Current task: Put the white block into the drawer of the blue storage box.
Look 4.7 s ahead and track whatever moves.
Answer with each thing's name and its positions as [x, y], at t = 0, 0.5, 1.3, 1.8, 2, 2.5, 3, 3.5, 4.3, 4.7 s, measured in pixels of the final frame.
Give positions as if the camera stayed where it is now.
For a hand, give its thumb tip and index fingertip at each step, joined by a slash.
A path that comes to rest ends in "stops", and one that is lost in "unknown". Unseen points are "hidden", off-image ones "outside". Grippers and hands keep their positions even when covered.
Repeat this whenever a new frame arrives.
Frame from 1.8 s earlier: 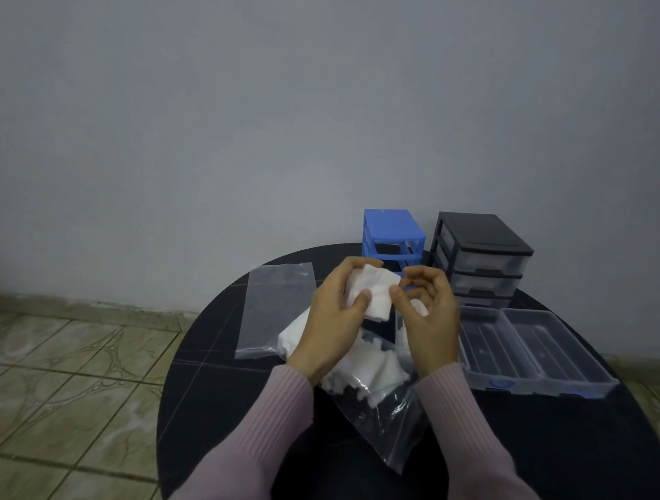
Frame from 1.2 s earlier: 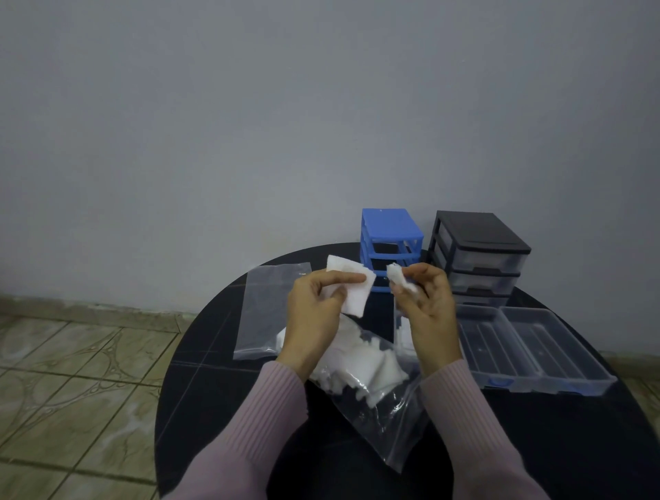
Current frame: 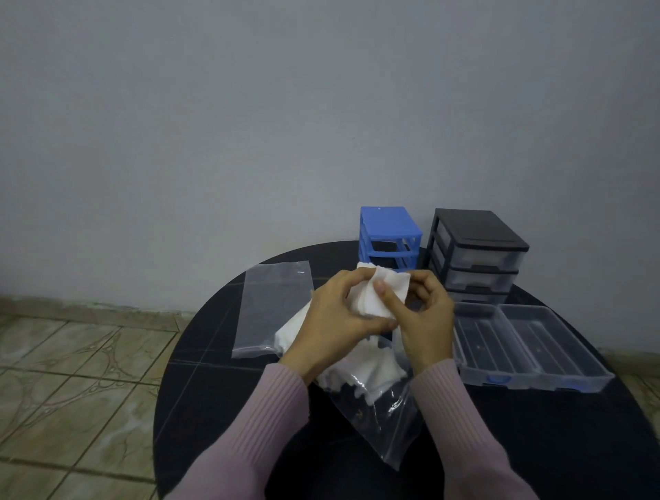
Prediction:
stack of white cotton pads: [378, 290] [376, 286] [368, 269] [369, 270] [372, 272] [379, 295] [424, 291] [417, 307] [407, 309] [413, 308]
left hand: [398, 322]/[381, 273] [364, 276]/[371, 245] [358, 284]/[360, 237] [366, 282]/[351, 235] [367, 280]/[345, 236] [378, 256]/[378, 277] [353, 253]/[362, 254] [352, 253]/[359, 252] [346, 254]/[354, 253] [346, 265]/[357, 265]
right hand: [374, 281]/[396, 277] [385, 274]/[401, 276] [376, 280]/[380, 241] [378, 279]/[379, 252] [379, 278]/[376, 270] [384, 293]/[385, 270] [433, 278]/[426, 274] [418, 297]/[419, 293] [410, 317]/[406, 296] [406, 318]/[401, 293]

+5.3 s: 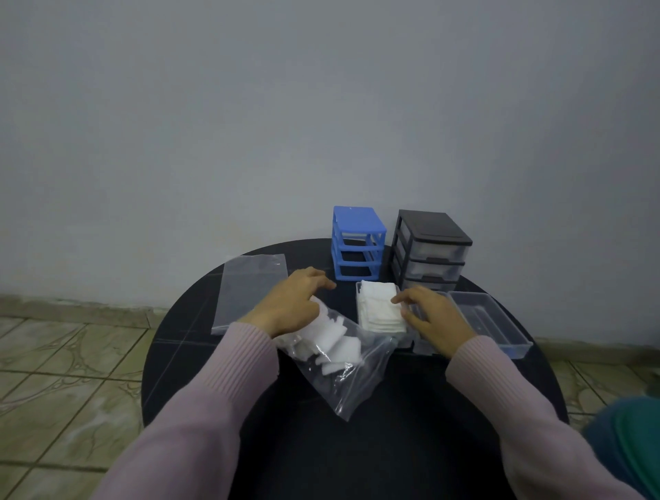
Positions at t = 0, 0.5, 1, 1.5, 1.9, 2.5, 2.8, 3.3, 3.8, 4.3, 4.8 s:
clear zip bag of cotton pads: [323, 340] [324, 345] [329, 311] [333, 308] [340, 311] [355, 308] [356, 307] [358, 308] [362, 305] [366, 301] [366, 300]
left hand: [305, 300]/[336, 276] [288, 373]/[324, 291] [313, 323]/[308, 287] [308, 300]/[306, 294] [320, 317]/[334, 264] [332, 311]/[348, 266] [333, 308]/[350, 267] [346, 319]/[355, 268] [366, 322]/[357, 275] [379, 318]/[365, 271] [369, 309]/[365, 269]
right hand: [401, 309]/[391, 304] [381, 365]/[371, 356] [372, 345]/[372, 302] [364, 317]/[364, 289] [377, 312]/[372, 297] [395, 302]/[384, 295] [391, 301]/[388, 306] [379, 314]/[385, 306] [387, 308]/[393, 292] [409, 304]/[407, 284] [398, 310]/[401, 290]

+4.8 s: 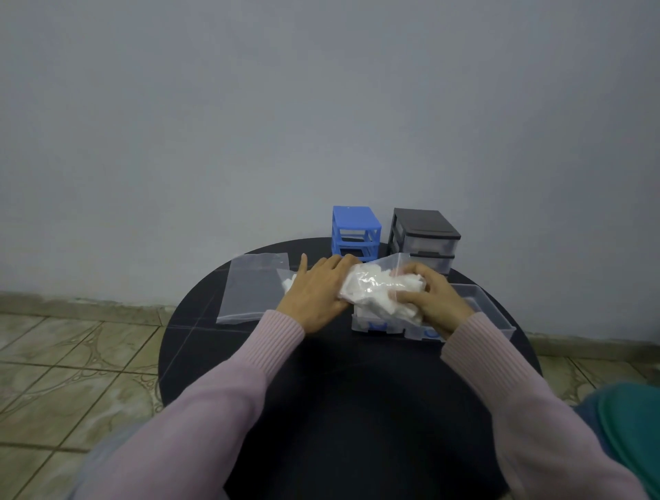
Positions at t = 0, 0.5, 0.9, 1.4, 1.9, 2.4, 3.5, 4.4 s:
clear zip bag of cotton pads: [358, 287] [358, 282] [364, 292] [361, 289] [360, 289] [358, 290] [358, 288] [360, 303]
bunch of white cotton pads: hidden [421, 283] [412, 288] [410, 290] [413, 294] [411, 296] [407, 286] [425, 268]
left hand: [361, 295]/[358, 259] [369, 294]/[356, 260] [384, 313]/[375, 259] [369, 291]/[368, 280] [360, 291]/[369, 267] [358, 292]/[358, 272] [357, 282]/[358, 275] [393, 333]/[381, 275]
right hand: [388, 295]/[390, 277] [408, 273]/[407, 255] [388, 293]/[398, 276] [389, 294]/[393, 273] [393, 295]/[396, 280] [387, 303]/[392, 284] [382, 304]/[385, 271] [413, 260]/[423, 251]

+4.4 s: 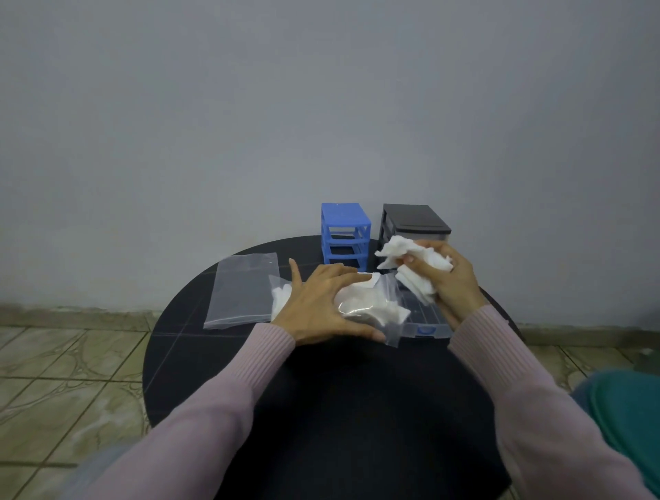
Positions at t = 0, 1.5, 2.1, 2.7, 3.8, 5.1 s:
clear zip bag of cotton pads: [351, 302] [321, 328] stops
bunch of white cotton pads: [416, 264] [337, 244] [344, 241] [334, 249] [332, 243] [355, 257]
left hand: [385, 332]/[371, 273] [325, 237]/[317, 241] [314, 241]/[303, 228] [311, 237]/[324, 240] [317, 235]/[335, 238] [305, 243]/[314, 242]
right hand: [404, 257]/[413, 247] [333, 249]/[335, 240] [353, 245]/[355, 239] [338, 251]/[350, 260] [331, 244]/[340, 255] [350, 261]/[363, 237]

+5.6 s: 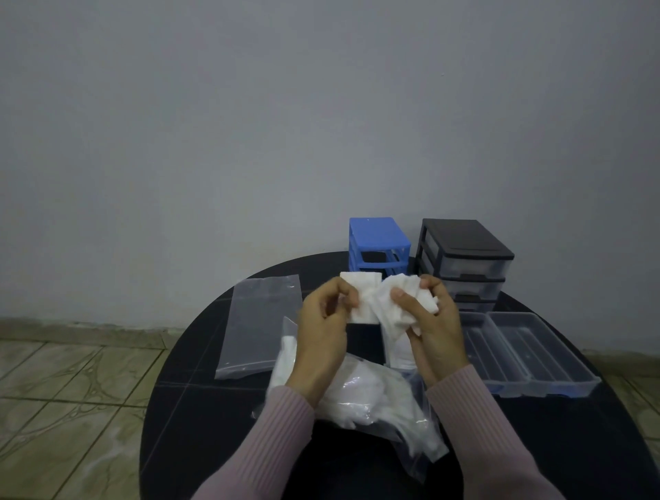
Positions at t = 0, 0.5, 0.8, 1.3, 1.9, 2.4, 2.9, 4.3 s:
bunch of white cotton pads: [387, 299] [390, 300] [372, 291] [379, 298] [381, 292] [381, 298] [375, 294] [360, 295]
left hand: [344, 298]/[358, 304] [385, 292]/[381, 304] [357, 281]/[355, 311] [359, 288]/[370, 295] [347, 281]/[364, 296] [358, 284]/[377, 297] [351, 289]/[368, 287] [346, 297]/[377, 303]
right hand: [391, 289]/[415, 282] [395, 286]/[417, 288] [408, 290]/[421, 278] [385, 288]/[392, 284] [404, 277]/[409, 280] [395, 283]/[403, 291] [383, 289]/[389, 287] [389, 292]/[405, 267]

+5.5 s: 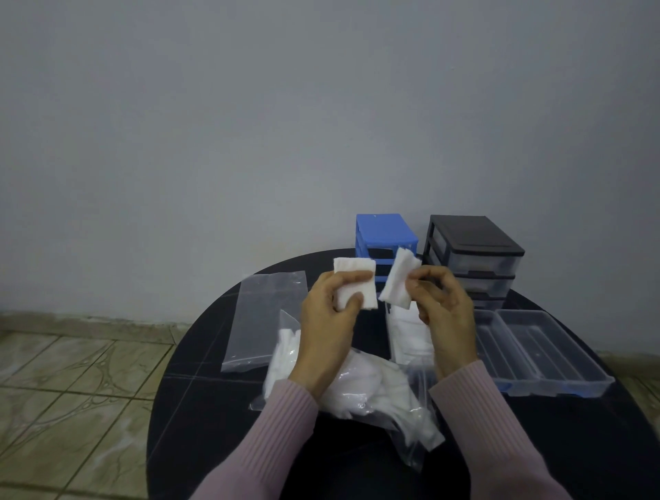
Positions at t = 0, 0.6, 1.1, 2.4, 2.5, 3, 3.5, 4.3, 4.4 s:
bunch of white cotton pads: [357, 283] [373, 285] [368, 286] [390, 295] [390, 295] [378, 295] [385, 310] [385, 317] [386, 317]
left hand: [361, 294]/[373, 273] [392, 308]/[375, 265] [363, 280]/[371, 266] [379, 286]/[385, 273] [380, 280]/[387, 273] [368, 282]/[362, 263] [371, 307]/[400, 300] [373, 317]/[400, 307] [374, 316]/[401, 307]
right hand: [407, 280]/[414, 277] [385, 289]/[384, 280] [386, 288]/[386, 271] [391, 285]/[418, 263] [392, 285]/[419, 264] [392, 291]/[414, 273] [430, 368]/[429, 364] [427, 397]/[415, 372] [436, 390]/[418, 373]

